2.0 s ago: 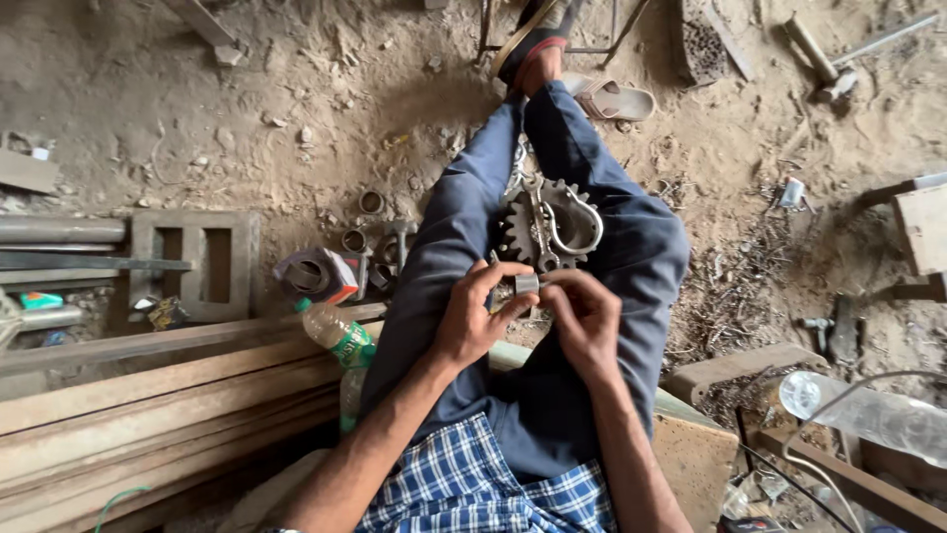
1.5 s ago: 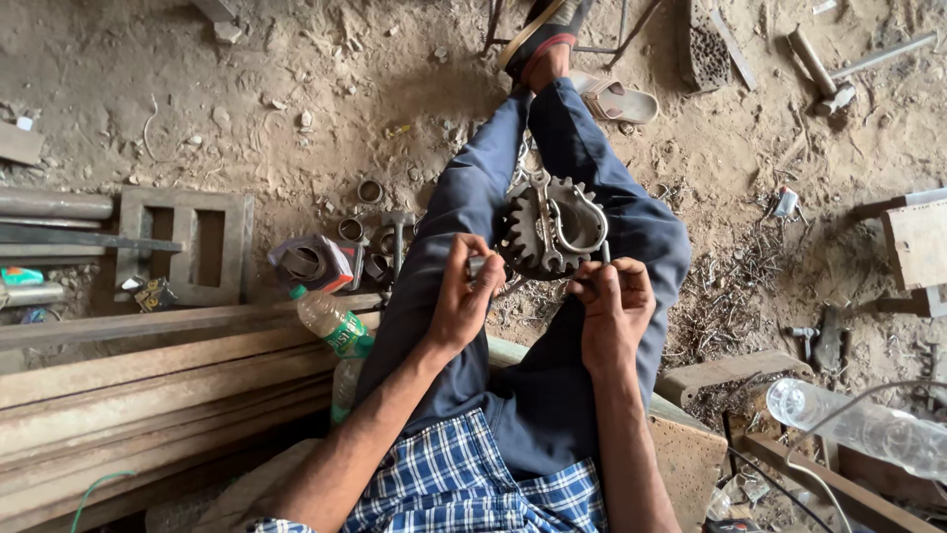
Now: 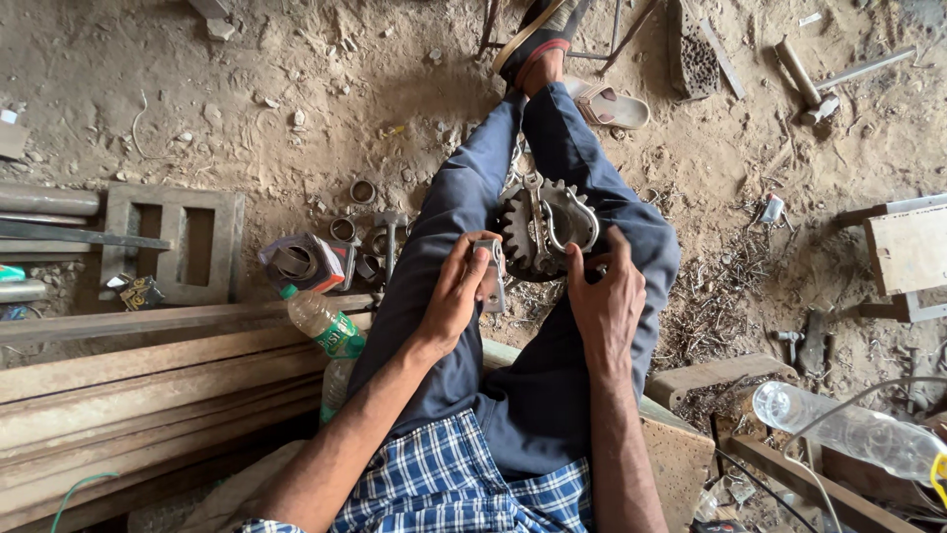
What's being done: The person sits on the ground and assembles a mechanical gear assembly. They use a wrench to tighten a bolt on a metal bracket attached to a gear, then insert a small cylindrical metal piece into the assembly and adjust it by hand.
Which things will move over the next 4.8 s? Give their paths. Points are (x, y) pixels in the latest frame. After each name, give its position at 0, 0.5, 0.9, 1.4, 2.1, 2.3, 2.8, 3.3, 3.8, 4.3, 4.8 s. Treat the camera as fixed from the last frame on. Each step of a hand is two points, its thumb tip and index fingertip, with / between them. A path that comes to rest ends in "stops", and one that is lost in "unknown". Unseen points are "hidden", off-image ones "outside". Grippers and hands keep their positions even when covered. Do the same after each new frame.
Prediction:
metal bracket with cylindrical bush: (490, 261) (494, 256) (520, 278) (521, 288) (513, 292) (494, 280) (487, 276) (495, 279) (509, 282) (520, 286) (517, 285)
horseshoe-shaped steel shackle: (574, 225) (594, 236) (597, 253) (551, 269) (542, 267) (521, 246) (496, 233) (513, 241) (528, 246) (547, 262) (548, 262)
small steel bolt: hidden hidden hidden hidden hidden (633, 260) (527, 295) (500, 290) (525, 292) (538, 282) (531, 287)
left hand: (483, 249)/(499, 242) (499, 262)/(506, 248) (530, 291)/(528, 273) (534, 293)/(533, 271) (510, 263)/(522, 286) (480, 254)/(506, 268) (472, 250)/(498, 261) (478, 254)/(502, 270) (499, 278)/(517, 278) (518, 300)/(534, 283) (517, 303)/(531, 283)
right hand: (574, 247)/(608, 232) (620, 240)/(611, 252) (623, 244)/(616, 241) (575, 252)/(571, 244) (584, 266)/(572, 233) (639, 261)/(630, 231) (536, 303)/(546, 291) (505, 310)/(509, 295) (525, 296)/(530, 278) (542, 285)/(525, 273) (531, 288)/(513, 281)

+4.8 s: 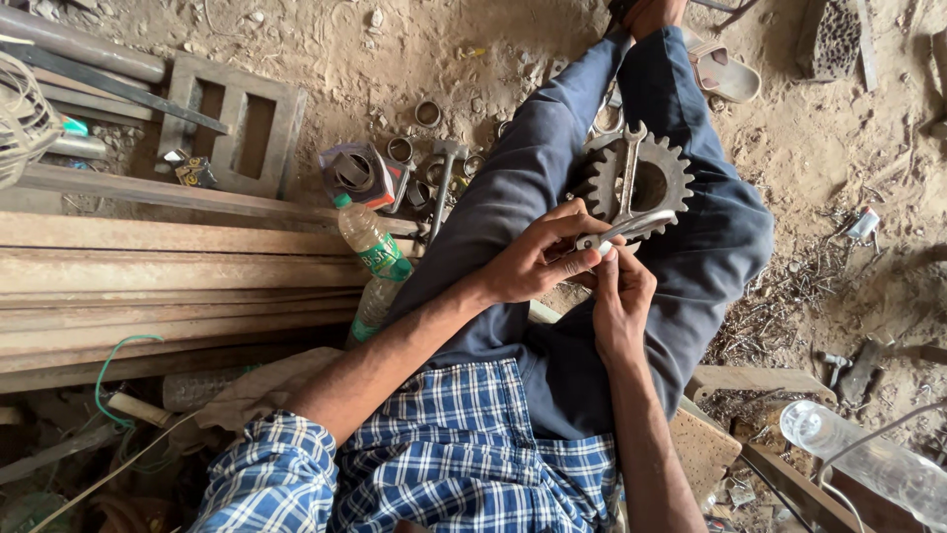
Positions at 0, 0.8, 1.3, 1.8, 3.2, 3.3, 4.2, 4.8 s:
metal bracket with cylindrical bush: (595, 243) (597, 250) (610, 234) (614, 236) (635, 242) (631, 239) (622, 242) (610, 235)
horseshoe-shaped steel shackle: (642, 225) (643, 232) (620, 213) (607, 194) (631, 198) (627, 197) (622, 195) (606, 190)
small steel bolt: (607, 249) (598, 234) (592, 225) (593, 236) hidden hidden (602, 235) (594, 226)
left hand: (597, 261)/(615, 243) (601, 267)/(619, 243) (601, 236)/(605, 215) (596, 233)/(597, 223) (572, 230)/(580, 227) (583, 232)/(584, 227) (593, 246)/(595, 230) (593, 237)/(595, 220)
right hand: (607, 249)/(588, 238) (557, 276)/(596, 217) (590, 252)/(630, 216) (590, 246)/(640, 199) (609, 248)/(661, 212) (605, 248)/(658, 212) (602, 248)/(651, 206) (617, 252)/(631, 207)

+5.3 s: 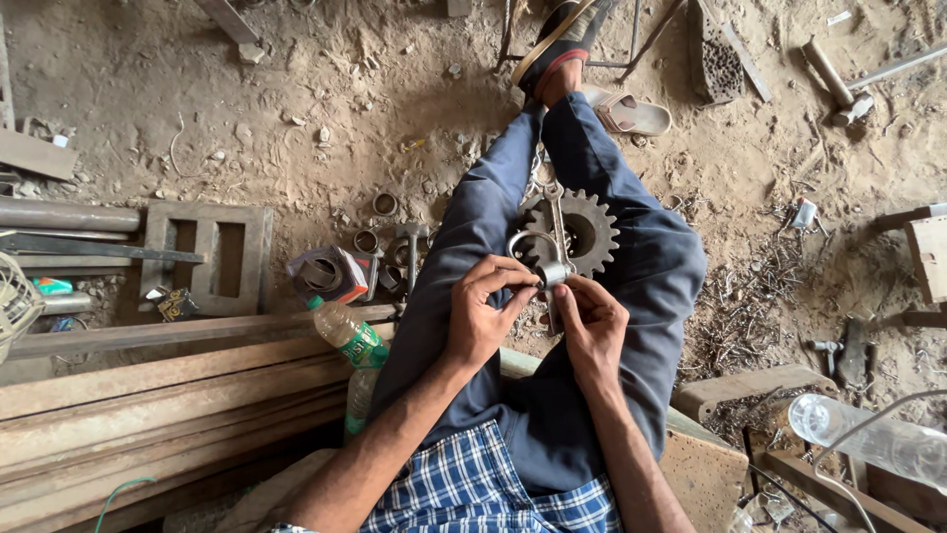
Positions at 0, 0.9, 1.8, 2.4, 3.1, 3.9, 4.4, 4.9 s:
horseshoe-shaped steel shackle: (533, 252) (532, 249) (532, 250) (534, 255) (551, 267) stops
right hand: (561, 288)/(560, 275) (542, 299)/(561, 264) (551, 290)/(565, 261) (553, 288)/(570, 257) (552, 299)/(582, 262) stops

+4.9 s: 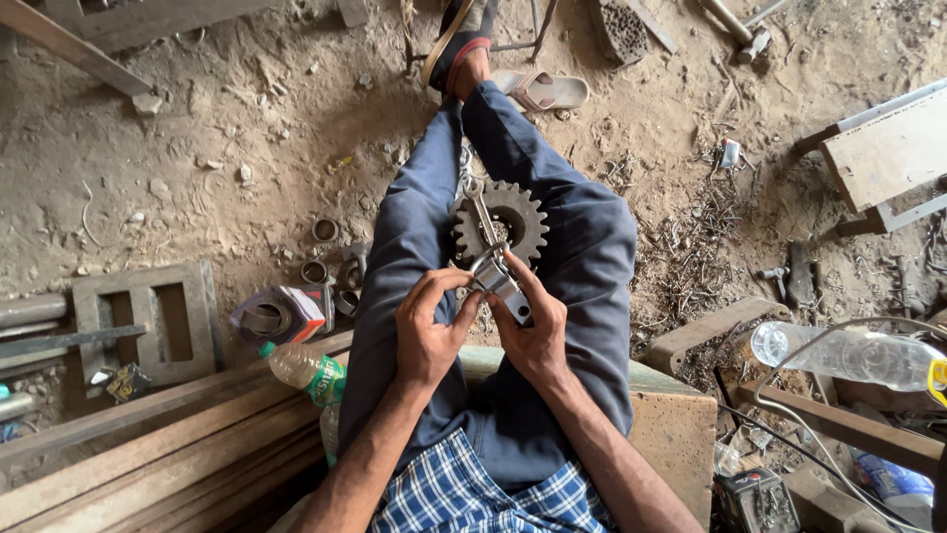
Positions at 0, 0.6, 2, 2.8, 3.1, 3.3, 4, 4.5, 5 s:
metal bracket with cylindrical bush: (499, 280) (499, 285) (500, 284) (499, 287) (492, 284) (480, 294) (489, 331) (472, 312) (505, 314)
horseshoe-shaped steel shackle: (487, 261) (485, 269) hidden hidden hidden hidden (489, 367) (470, 350) hidden
small steel bolt: (475, 284) (475, 287) (474, 286) (475, 293) (478, 298) (477, 309) (493, 328) stops
open-ended steel wrench: (484, 219) (484, 219) (484, 219) (484, 219) (484, 219) (484, 219) (484, 219) (495, 278) (545, 304)
left hand: (479, 291)/(467, 277) (473, 294)/(465, 274) (481, 292)/(464, 272) (478, 301)/(467, 286) (486, 306)/(465, 279) (491, 316)/(492, 261) (511, 362)/(505, 339) (486, 328)/(473, 331) (493, 351)/(500, 319)
right hand: (488, 297)/(508, 250) (487, 300)/(509, 254) (488, 298)/(509, 253) (489, 300)/(507, 255) (493, 303)/(504, 259) (490, 306)/(483, 273) (504, 228)/(507, 214) (498, 213)/(497, 209) (557, 296)/(560, 288)

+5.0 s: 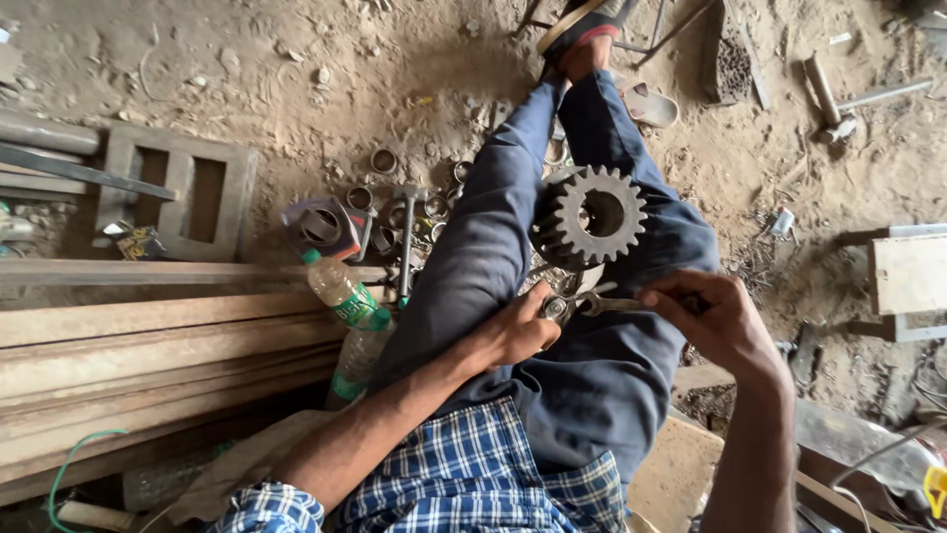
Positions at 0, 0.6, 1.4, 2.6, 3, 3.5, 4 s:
metal bracket with cylindrical bush: (571, 302) (578, 318) (560, 282) (554, 285) (562, 291) (574, 296) (574, 298)
small steel bolt: (553, 308) (564, 321) (546, 289) (539, 293) (547, 300) (556, 303) (556, 304)
open-ended steel wrench: (629, 305) (602, 294) (585, 318) (584, 302) (587, 317) (609, 310) (610, 310)
left hand: (551, 334)/(561, 305) (554, 347)/(551, 326) (546, 318)/(550, 294) (544, 316)/(545, 293) (547, 322)/(546, 301) (545, 335)/(547, 290) (549, 337)/(555, 296)
right hand: (645, 302)/(645, 294) (604, 294)/(597, 286) (599, 340)/(590, 325) (585, 296)/(607, 300) (583, 325)/(607, 317) (609, 327)/(624, 307) (605, 328)/(623, 309)

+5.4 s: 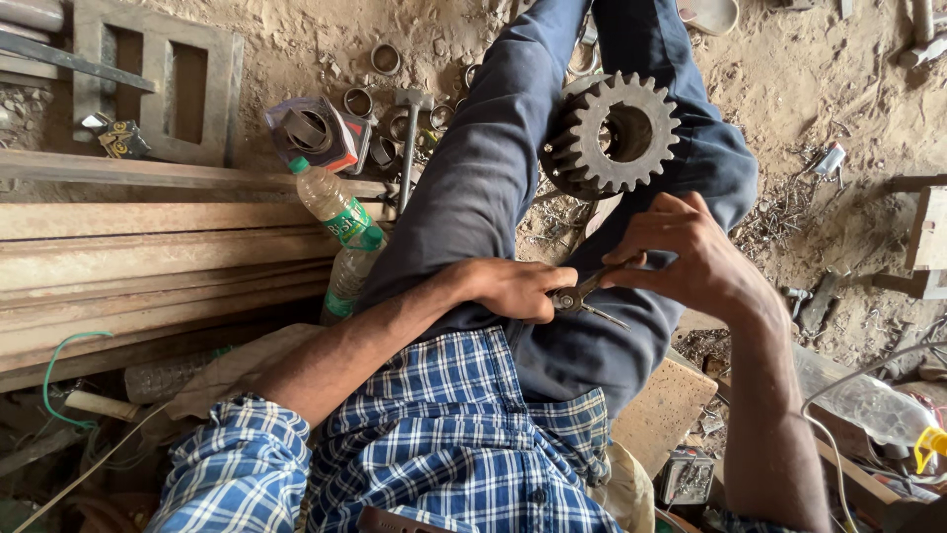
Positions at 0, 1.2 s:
metal bracket with cylindrical bush: (582, 306) (571, 338)
small steel bolt: (565, 299) (555, 325)
open-ended steel wrench: (607, 274) (616, 299)
left hand: (538, 316)/(559, 303) (525, 340)/(545, 338)
right hand: (608, 292)/(612, 263) (626, 316)/(633, 288)

